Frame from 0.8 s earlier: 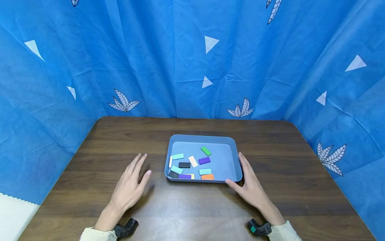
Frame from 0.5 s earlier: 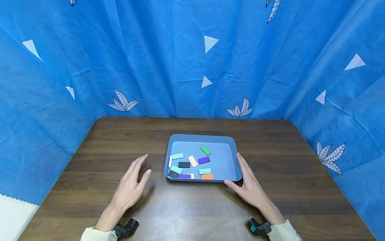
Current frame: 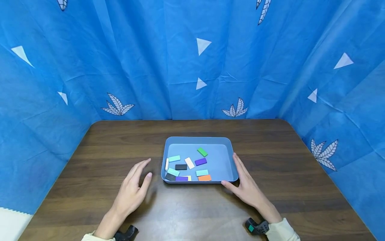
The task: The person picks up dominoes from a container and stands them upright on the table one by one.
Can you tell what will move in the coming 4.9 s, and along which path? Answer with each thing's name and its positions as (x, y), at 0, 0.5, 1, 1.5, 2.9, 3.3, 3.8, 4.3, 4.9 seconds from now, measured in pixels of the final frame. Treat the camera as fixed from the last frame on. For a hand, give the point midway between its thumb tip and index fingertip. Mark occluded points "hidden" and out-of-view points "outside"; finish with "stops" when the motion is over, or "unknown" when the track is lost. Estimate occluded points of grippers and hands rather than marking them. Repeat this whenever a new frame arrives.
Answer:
left hand: (149, 167) (156, 163) (167, 162) (175, 160) (192, 158) (197, 160) (202, 161) stops

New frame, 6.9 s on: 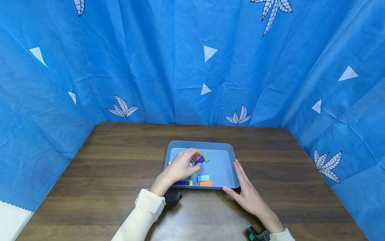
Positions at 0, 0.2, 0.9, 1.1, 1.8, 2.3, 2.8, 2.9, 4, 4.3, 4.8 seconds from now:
purple domino: (200, 160) (197, 157) (190, 154) (187, 152) (172, 148) (166, 148) (164, 149) (163, 149) (163, 152) stops
left hand: (201, 163) (198, 160) (190, 157) (187, 155) (171, 150) (165, 149) (162, 151) stops

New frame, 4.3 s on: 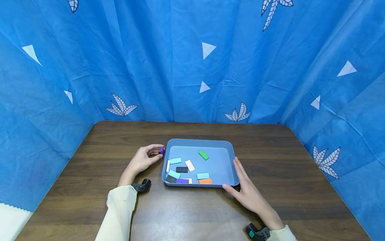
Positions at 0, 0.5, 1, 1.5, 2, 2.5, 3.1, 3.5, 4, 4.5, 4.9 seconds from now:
left hand: (162, 152) (161, 152) (161, 151) (163, 144) (171, 145) (186, 153) (198, 164) (202, 170) (204, 173) stops

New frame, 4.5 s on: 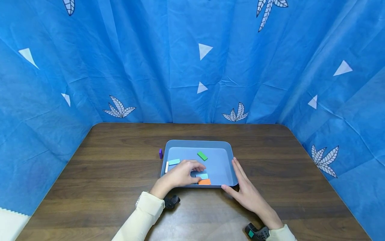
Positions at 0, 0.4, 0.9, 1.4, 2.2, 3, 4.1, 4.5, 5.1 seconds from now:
light blue domino: (202, 176) (202, 176) (202, 176) (201, 175) (200, 171) (197, 167) (182, 150) (173, 145) (163, 142)
left hand: (203, 176) (203, 176) (203, 177) (203, 177) (202, 172) (197, 170) (182, 152) (172, 148) (162, 143)

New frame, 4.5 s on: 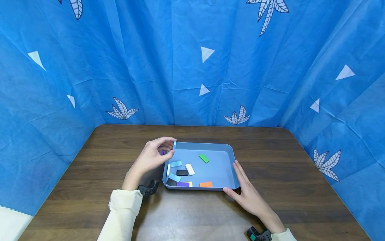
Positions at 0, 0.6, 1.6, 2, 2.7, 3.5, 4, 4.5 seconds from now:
light blue domino: (174, 146) (165, 143) (157, 147) (156, 150) (157, 154) stops
left hand: (174, 149) (164, 144) (156, 147) (155, 150) (156, 155) stops

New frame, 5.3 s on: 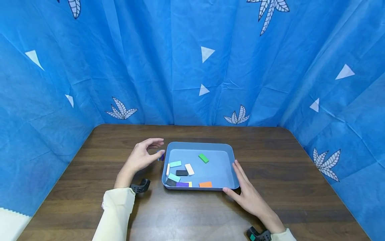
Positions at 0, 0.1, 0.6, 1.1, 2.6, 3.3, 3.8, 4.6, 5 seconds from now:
left hand: (162, 147) (164, 147) (176, 153) (183, 159) (192, 166) (193, 170) stops

